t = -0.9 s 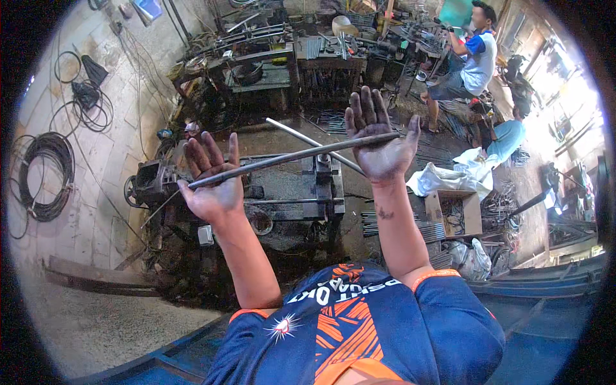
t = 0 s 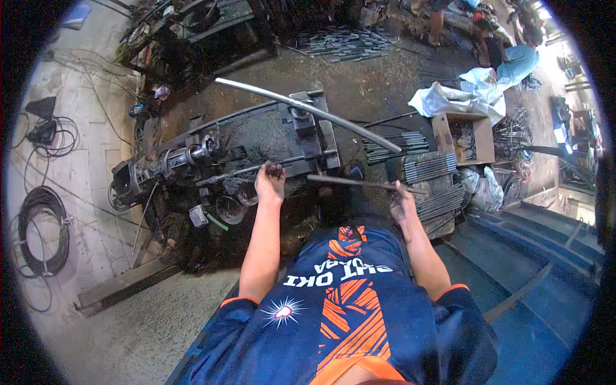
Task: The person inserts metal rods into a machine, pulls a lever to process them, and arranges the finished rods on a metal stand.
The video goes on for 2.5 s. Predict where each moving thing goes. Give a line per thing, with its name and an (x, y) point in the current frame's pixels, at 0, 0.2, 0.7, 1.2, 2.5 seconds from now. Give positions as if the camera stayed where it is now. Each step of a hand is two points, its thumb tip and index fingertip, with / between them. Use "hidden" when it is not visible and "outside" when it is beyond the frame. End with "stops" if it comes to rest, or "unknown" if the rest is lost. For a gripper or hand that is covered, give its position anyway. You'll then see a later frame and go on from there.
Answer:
dark metal rod: (364, 183) (370, 139) (364, 125) (342, 125) (284, 128)
long silver lever bar: (310, 110) (310, 110) (310, 110) (310, 110) (297, 111)
left hand: (261, 166)/(268, 163) (276, 134)/(277, 133) (282, 135)/(282, 134) (270, 139)/(271, 138) (257, 134)/(260, 133)
right hand: (397, 180)/(392, 181) (398, 142)/(393, 141) (384, 120)/(379, 122) (357, 117)/(352, 121) (312, 219)/(312, 211)

